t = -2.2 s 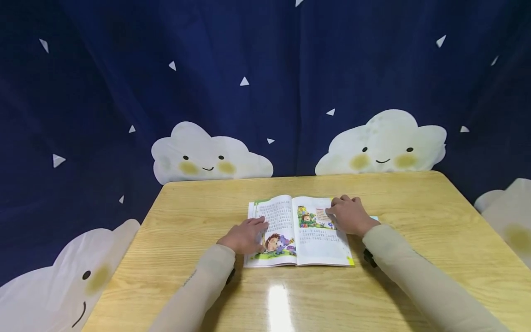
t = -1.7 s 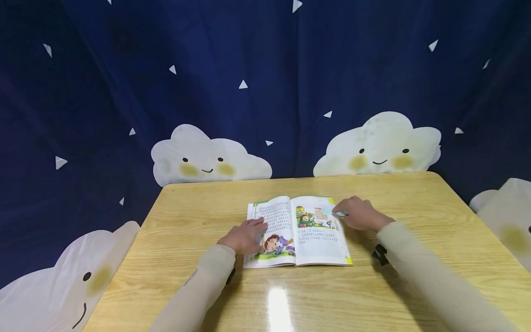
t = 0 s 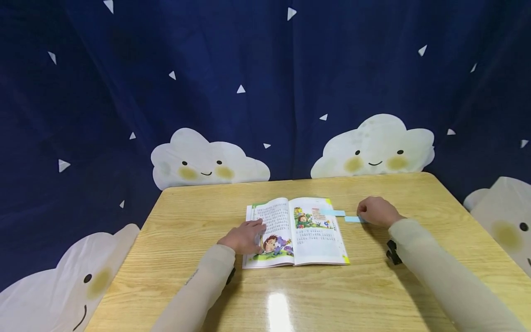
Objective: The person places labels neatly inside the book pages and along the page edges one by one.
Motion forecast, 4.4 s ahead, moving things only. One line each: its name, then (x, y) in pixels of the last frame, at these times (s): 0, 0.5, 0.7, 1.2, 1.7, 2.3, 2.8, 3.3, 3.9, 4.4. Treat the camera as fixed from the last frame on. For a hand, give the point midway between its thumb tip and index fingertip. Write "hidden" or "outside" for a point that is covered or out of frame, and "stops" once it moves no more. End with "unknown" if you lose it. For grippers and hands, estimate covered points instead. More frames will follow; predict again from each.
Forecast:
light blue sticky label pad: (355, 219) (356, 220) (355, 221) (356, 220) (368, 223) stops
right hand: (361, 215) (364, 219) (364, 219) (365, 219) (379, 222) stops

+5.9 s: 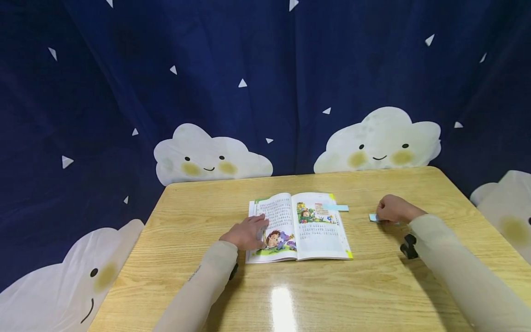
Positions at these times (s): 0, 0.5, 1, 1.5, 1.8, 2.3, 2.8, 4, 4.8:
light blue sticky label: (373, 217) (374, 216) (369, 210) (343, 215) (336, 219) stops
right hand: (382, 217) (383, 217) (373, 210) (348, 213) (340, 218) (336, 218) (335, 220) (336, 220) (343, 225)

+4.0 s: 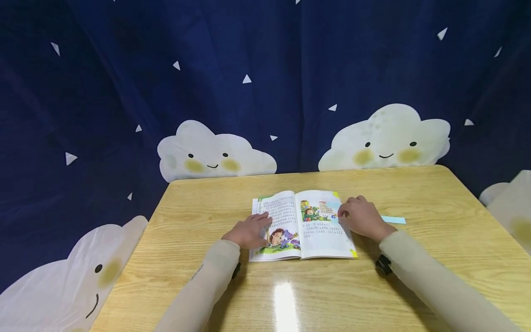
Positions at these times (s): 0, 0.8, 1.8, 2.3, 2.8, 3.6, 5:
right hand: (341, 219) (348, 225) (344, 225) (345, 226) (334, 214) (346, 210) (392, 218)

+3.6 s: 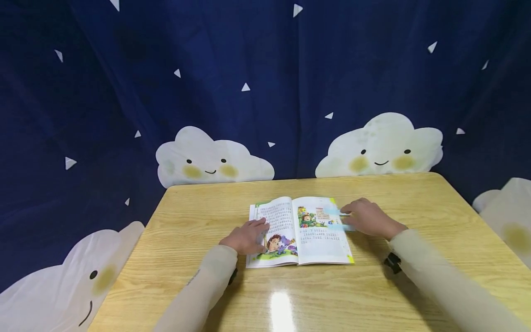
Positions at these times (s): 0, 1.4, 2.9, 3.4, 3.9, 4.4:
right hand: (343, 216) (388, 224) (385, 223) stops

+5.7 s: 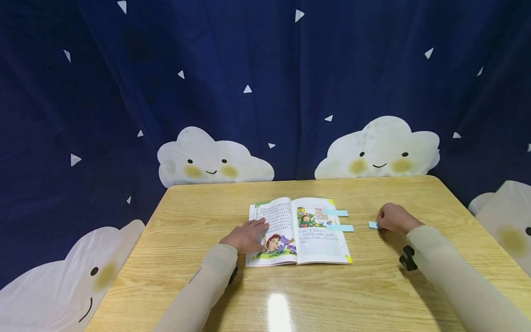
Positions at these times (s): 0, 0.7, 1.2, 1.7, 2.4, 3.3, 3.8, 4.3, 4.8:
light blue sticky label: hidden hidden (374, 223) (374, 220) (334, 237) (333, 242) (333, 242) (330, 243) (336, 244)
right hand: (383, 225) (383, 224) (383, 221) (382, 220) (340, 235) (339, 243) (343, 241) (337, 254) (348, 252)

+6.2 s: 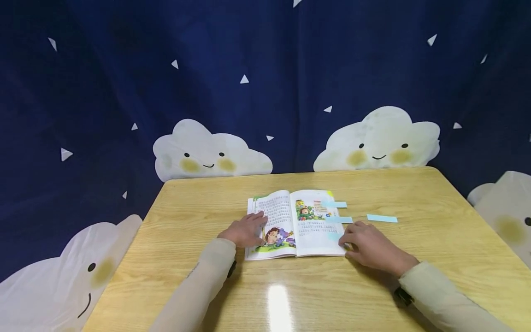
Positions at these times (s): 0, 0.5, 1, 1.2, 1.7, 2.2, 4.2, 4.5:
light blue sticky label: (334, 205) (334, 205) (334, 205) (334, 205) (334, 205) (335, 188) (256, 187) (256, 187)
light blue sticky label: (334, 236) (334, 236) (334, 236) (334, 236) (334, 235) hidden (253, 213) hidden
right hand: (345, 250) (345, 250) (346, 251) (346, 249) (344, 239) (325, 219) (295, 227) (292, 227)

